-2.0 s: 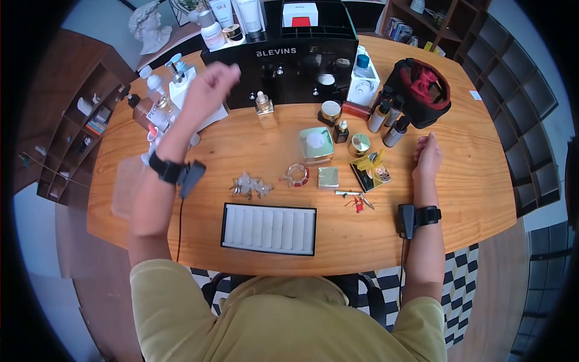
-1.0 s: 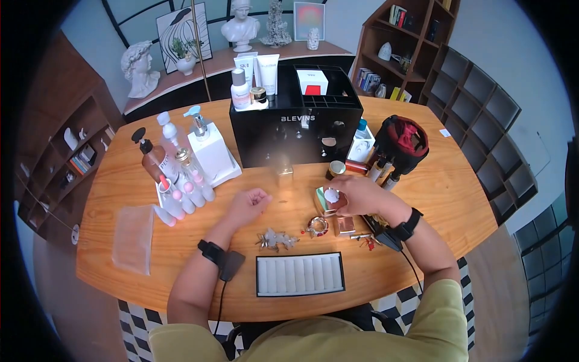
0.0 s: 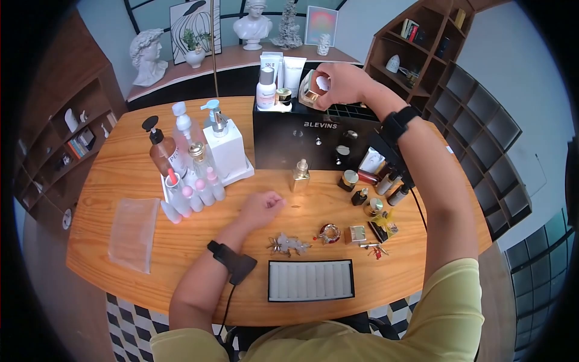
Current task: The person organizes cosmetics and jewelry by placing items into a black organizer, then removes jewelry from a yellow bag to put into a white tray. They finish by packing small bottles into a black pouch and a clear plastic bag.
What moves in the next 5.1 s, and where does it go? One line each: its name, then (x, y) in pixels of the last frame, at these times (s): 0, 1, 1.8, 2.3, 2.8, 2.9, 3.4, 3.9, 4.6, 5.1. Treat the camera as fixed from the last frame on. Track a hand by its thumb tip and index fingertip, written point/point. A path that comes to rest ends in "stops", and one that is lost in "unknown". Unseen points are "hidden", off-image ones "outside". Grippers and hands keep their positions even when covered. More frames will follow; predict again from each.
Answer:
large square jar with gold lid: (314, 89) (303, 100) (308, 107) stops
right hand: (322, 107)/(324, 89) (315, 114)/(307, 106) (305, 108)/(305, 103) (296, 108)/(312, 109) (318, 93)/(323, 88) (335, 109)/(338, 104) (405, 238)/(412, 231) (417, 252)/(425, 246) (423, 229)/(425, 231) (418, 186)/(416, 193)

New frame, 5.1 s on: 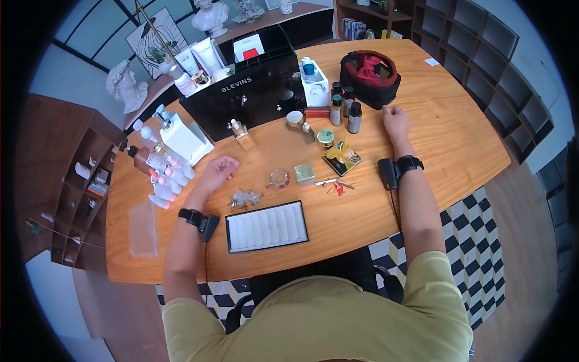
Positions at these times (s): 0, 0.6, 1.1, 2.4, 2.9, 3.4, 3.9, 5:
small dark dropper bottle: (308, 134) (308, 131) hidden (271, 151) (271, 151) (270, 146) hidden hidden
gold glass dropper bottle: (241, 134) (241, 134) (241, 134) (273, 34) stops
left hand: (237, 163)/(237, 167) (309, 137)/(307, 124) (280, 157)/(279, 143) (271, 34)/(266, 27) (272, 31)/(268, 25) (268, 138)/(269, 132) (276, 41)/(272, 37) (294, 135)/(292, 125)

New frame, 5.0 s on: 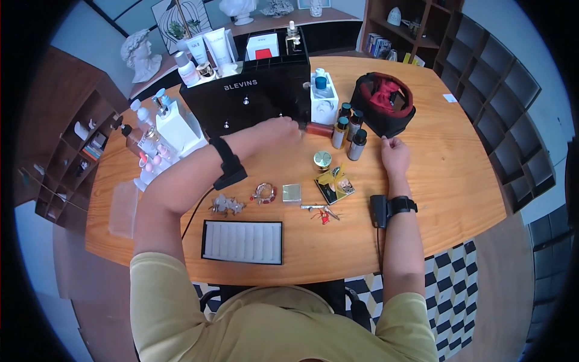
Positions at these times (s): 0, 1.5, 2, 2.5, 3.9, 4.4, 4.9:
dark cream jar with round gold lid: hidden (287, 41) (287, 37) hidden (286, 162) stops
left hand: (290, 150)/(291, 139) (283, 48)/(281, 44) (288, 39)/(285, 35) (288, 154)/(285, 144) (252, 39)/(249, 36) (256, 50)/(251, 47) (286, 169)/(283, 157)

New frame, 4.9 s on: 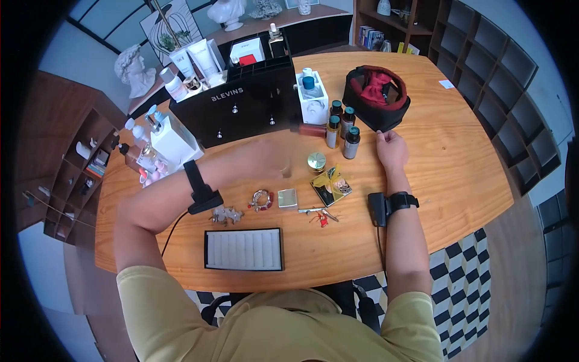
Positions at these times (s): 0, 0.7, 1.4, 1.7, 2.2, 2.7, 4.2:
dark cream jar with round gold lid: (283, 169) (274, 45) (275, 49) (275, 52) hidden hidden hidden
round shiny gold jar: (316, 162) (316, 162) (316, 162) (316, 162) (291, 65) (277, 44) (276, 47)
left hand: (279, 174)/(276, 162) (276, 38)/(261, 39) (279, 53)/(273, 52) (300, 140)/(308, 127) (291, 75)/(288, 58) (272, 40)/(272, 32) (287, 199)/(287, 182)

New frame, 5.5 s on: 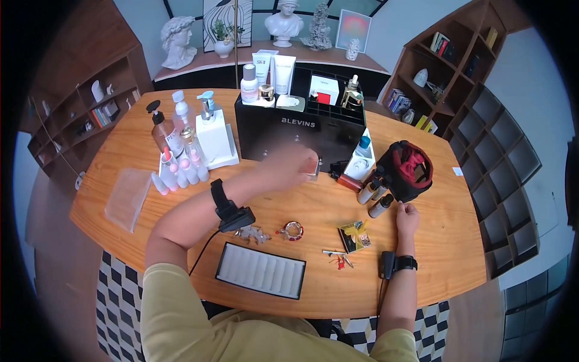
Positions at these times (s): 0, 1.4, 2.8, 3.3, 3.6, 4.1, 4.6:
small square jar with gold lid: (310, 168) (301, 86) hidden (299, 89) (300, 87) (304, 68) (315, 206)
left hand: (307, 177)/(314, 161) (294, 90)/(299, 84) (288, 98)/(297, 88) (290, 90)/(298, 88) (291, 91)/(298, 88) (299, 77)/(300, 66) (316, 213)/(311, 203)

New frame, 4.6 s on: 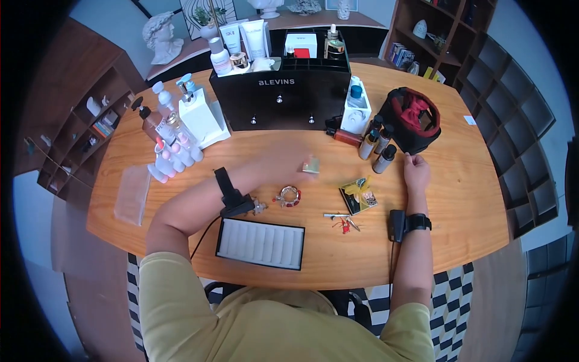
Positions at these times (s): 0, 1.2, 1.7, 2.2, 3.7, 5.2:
black organizer drawer with crystal knob: (253, 119) (246, 134) stops
white jewelry tray with black rim: (261, 243) (261, 243) (262, 242) (272, 246) stops
left hand: (310, 174)/(305, 165) (250, 149)/(240, 157) (250, 155)/(240, 162) (290, 170)/(279, 164) (248, 159)/(235, 163) (252, 156)/(242, 161)

